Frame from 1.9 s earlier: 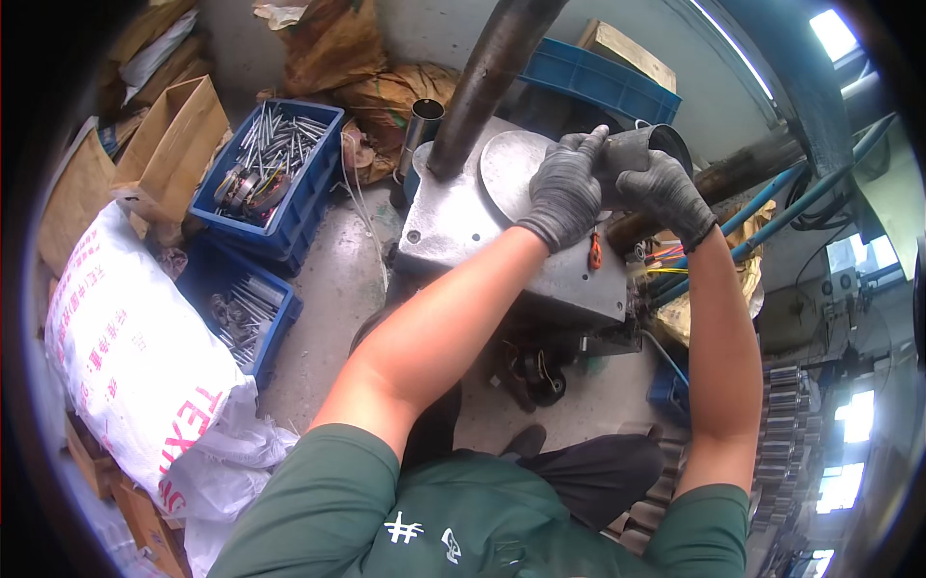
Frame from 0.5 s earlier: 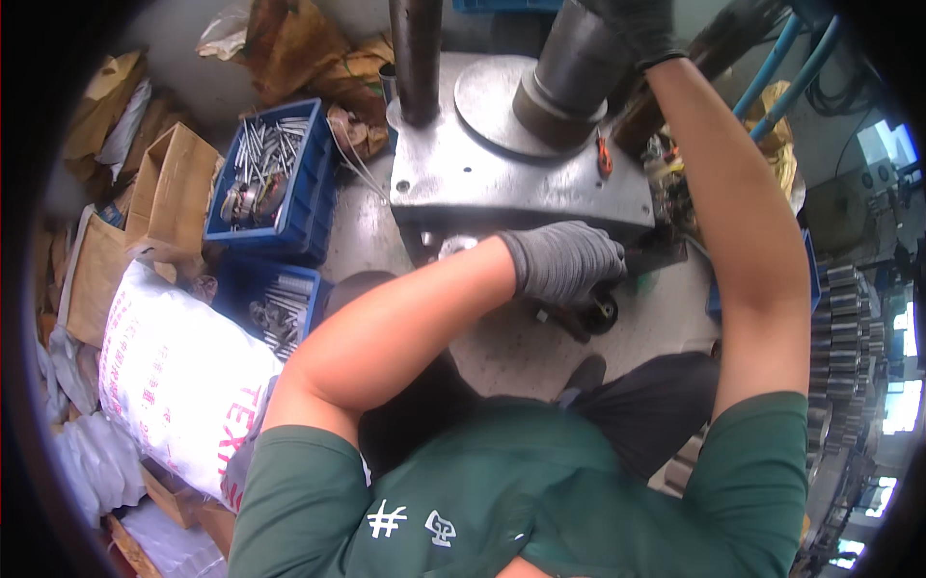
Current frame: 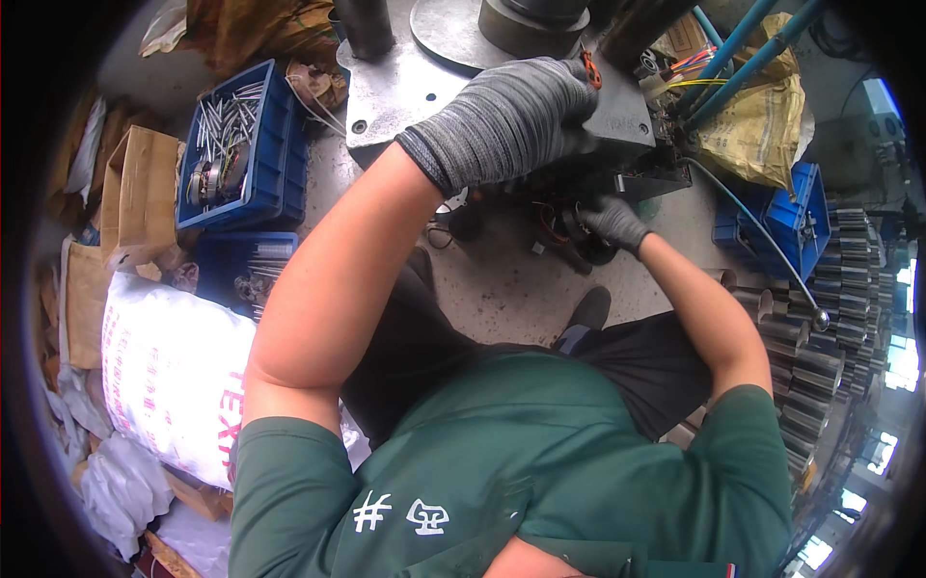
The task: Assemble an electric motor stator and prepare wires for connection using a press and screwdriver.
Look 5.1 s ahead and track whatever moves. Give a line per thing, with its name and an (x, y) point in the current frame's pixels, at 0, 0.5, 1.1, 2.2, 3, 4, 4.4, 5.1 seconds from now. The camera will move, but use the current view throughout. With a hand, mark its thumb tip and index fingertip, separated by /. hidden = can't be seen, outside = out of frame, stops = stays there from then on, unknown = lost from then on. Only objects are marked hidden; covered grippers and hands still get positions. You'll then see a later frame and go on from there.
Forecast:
ring-shaped stator with red windings and colored wires: (579, 225) (563, 224) (621, 216) (664, 159) (637, 160) (607, 107) (573, 99) (543, 52)
left hand: (586, 141)/(580, 121) (601, 150)/(601, 124) (620, 158)/(611, 125) (656, 151)/(663, 117) (612, 107)/(608, 95) (566, 95)/(547, 72) (554, 102)/(543, 79) (517, 48)/(523, 43)
right hand: (578, 212)/(581, 198) (566, 216)/(584, 196) (656, 188)/(647, 181) (698, 137)/(685, 115) (675, 135)/(663, 110) (656, 84)/(632, 67) (639, 67)/(610, 55) (601, 108)/(594, 83)

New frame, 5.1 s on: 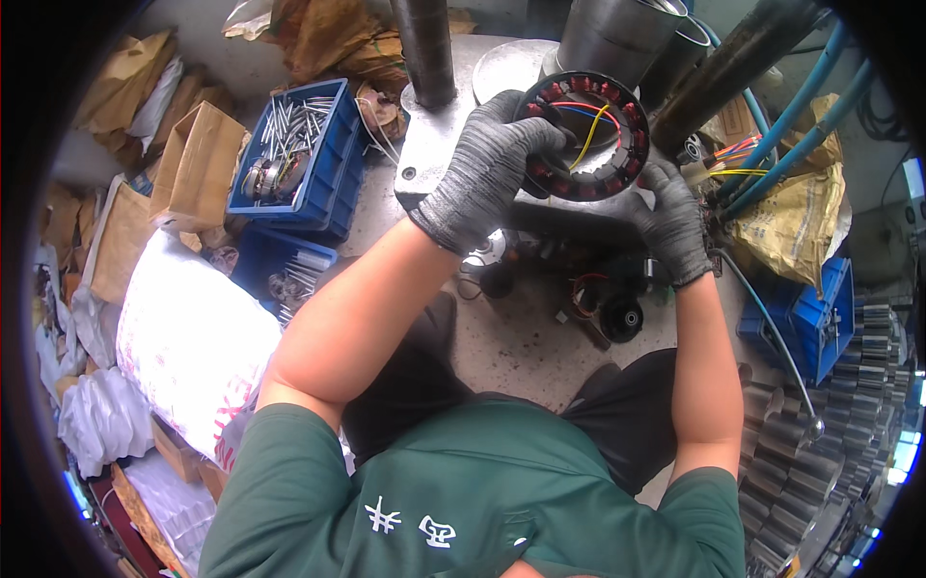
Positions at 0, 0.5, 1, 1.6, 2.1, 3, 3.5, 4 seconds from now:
ring-shaped stator with red windings and colored wires: (582, 136) (591, 155) (555, 157) (538, 142) (538, 148) (543, 149) (543, 158) (557, 175)
orange-handled screwdriver: hidden (724, 202) (660, 226) (606, 228) (596, 217) (582, 210) (616, 238) (648, 262)
left hand: (556, 131)/(566, 124) (565, 145)/(566, 129) (561, 149)/(551, 115) (523, 124)/(521, 103) (526, 130)/(520, 109) (536, 134)/(524, 106) (537, 143)/(534, 115) (538, 157)/(547, 129)
right hand: (638, 192)/(635, 166) (736, 208)/(749, 190) (659, 231)/(664, 210) (599, 238)/(614, 218) (584, 225)/(596, 207) (575, 219)/(581, 197) (611, 248)/(623, 229) (644, 265)/(659, 254)

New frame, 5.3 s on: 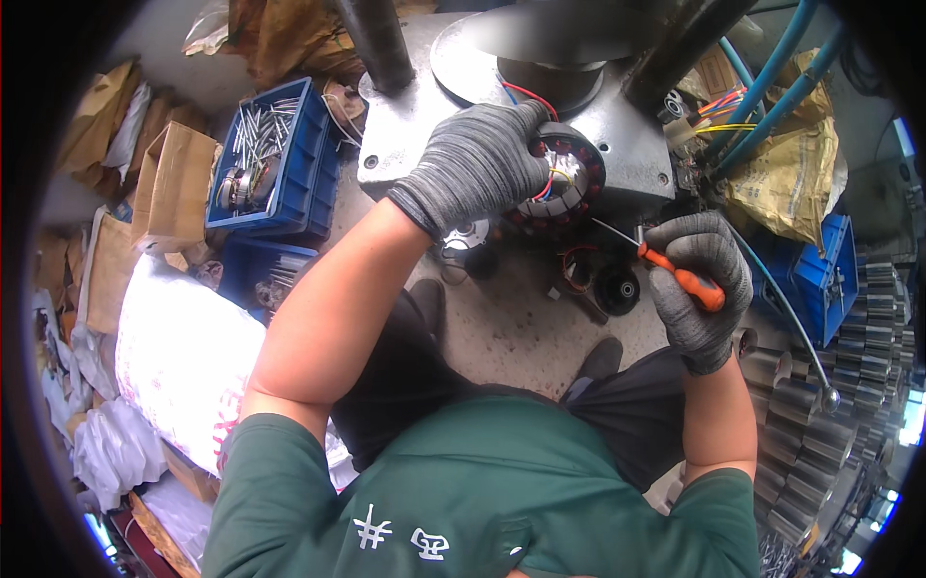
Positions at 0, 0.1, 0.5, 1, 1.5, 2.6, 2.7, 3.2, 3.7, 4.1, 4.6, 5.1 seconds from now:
ring-shaped stator with red windings and colored wires: (550, 179) (553, 181) (557, 174) (560, 185) (557, 184) (548, 194) (548, 198) (547, 193) (563, 205) (554, 191) stops
orange-handled screwdriver: (661, 262) (652, 267) (633, 252) (641, 264) (663, 247) (611, 275) (617, 278) (662, 262) (634, 277) (657, 259) (660, 267) (674, 268)
left hand: (556, 174)/(538, 126) (561, 178)/(543, 128) (545, 156)/(542, 117) (559, 168)/(545, 125) (550, 163)/(542, 127) (568, 187)/(538, 137) (565, 188)/(537, 137) (540, 176)/(552, 143) (581, 193)/(564, 156) (567, 181)/(550, 141) (540, 176)/(551, 136) (555, 181)/(559, 140)
right hand: (650, 273)/(670, 253) (642, 275)/(660, 258) (625, 260)/(642, 243) (627, 273)/(646, 254) (653, 258)/(679, 240) (599, 264)/(602, 250) (605, 266)/(611, 252) (653, 270)/(675, 250) (621, 268)/(634, 253) (648, 269)/(666, 250) (652, 280)/(676, 260) (664, 283)/(689, 262)

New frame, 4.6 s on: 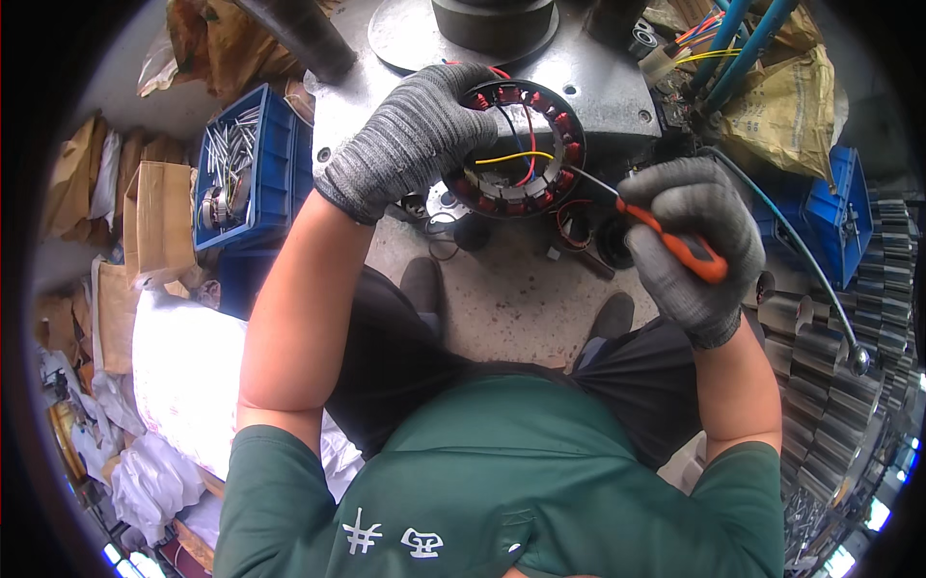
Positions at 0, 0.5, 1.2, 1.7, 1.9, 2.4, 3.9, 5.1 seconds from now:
ring-shaped stator with red windings and colored wires: (514, 149) (519, 147) (530, 162) (524, 168) (521, 163) (532, 177) (593, 86) (580, 109)
orange-handled screwdriver: (645, 218) (663, 218) (658, 193) (633, 196) (633, 191) (633, 219) (666, 167) (665, 187)
left hand: (492, 133)/(504, 87) (511, 135)/(513, 90) (539, 137)/(517, 104) (533, 148)/(511, 114) (532, 143)/(504, 107) (536, 162)/(522, 119) (605, 110)/(549, 49) (552, 78)/(548, 82)
right hand: (639, 235)/(662, 208) (654, 237)/(679, 210) (654, 206)/(671, 185) (624, 206)/(628, 179) (622, 201)/(622, 172) (615, 215)/(610, 190) (616, 166)/(654, 103) (620, 182)/(657, 131)

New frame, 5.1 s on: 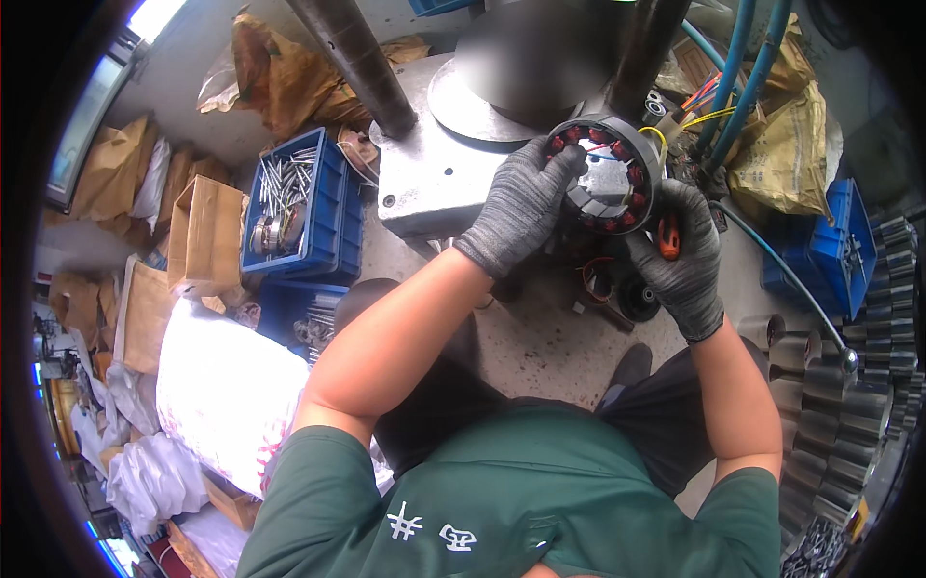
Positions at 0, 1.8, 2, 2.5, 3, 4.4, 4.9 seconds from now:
ring-shaped stator with red windings and colored wires: (600, 175) (589, 150) (590, 148) (583, 145) (584, 142) (566, 131) (589, 143)
orange-handled screwdriver: (667, 234) (645, 244) (638, 229) (638, 222) (650, 226) (652, 227) (644, 225)
left hand: (579, 150)/(576, 153) (567, 139)/(604, 143) (562, 129)/(610, 146) (556, 124)/(611, 155) (558, 121)/(613, 140) (539, 113)/(574, 126) (566, 125)/(596, 132)
right hand: (632, 233)/(659, 190) (656, 269)/(670, 248) (637, 250)/(648, 227) (647, 244)/(648, 218) (655, 249)/(661, 226) (665, 243)/(663, 220) (665, 234)/(658, 215)

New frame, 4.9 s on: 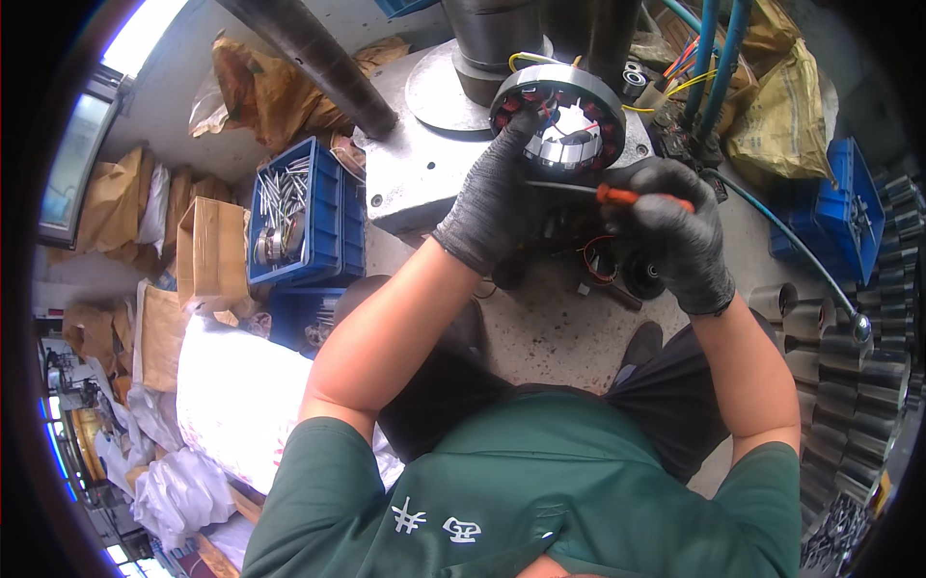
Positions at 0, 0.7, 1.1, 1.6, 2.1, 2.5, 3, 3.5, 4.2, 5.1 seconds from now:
ring-shaped stator with red windings and colored wires: (558, 120) (562, 119) (553, 117) (550, 126) (546, 129) (537, 130) (532, 132) (527, 131) (525, 127) (656, 167)
orange-handled screwdriver: (622, 197) (692, 161) (681, 175) (657, 190) (665, 184) (667, 174) (667, 169) (628, 146) hidden (537, 109)
left hand: (529, 105)/(568, 108) (556, 150)/(567, 141) (545, 155)/(552, 154) (529, 143)/(534, 147) (530, 143)/(534, 131) (547, 166)/(529, 140) (515, 150)/(514, 126) (499, 144)/(481, 102) (512, 136)/(491, 93) (387, 84)/(395, 61)
right hand: (645, 204)/(636, 185) (725, 183)/(720, 149) (701, 194)/(707, 168) (668, 205)/(676, 187) (670, 203)/(682, 189) (672, 194)/(683, 179) (667, 187)/(679, 172) (618, 145)/(620, 129) (540, 198)/(559, 86) (727, 144)/(641, 124)

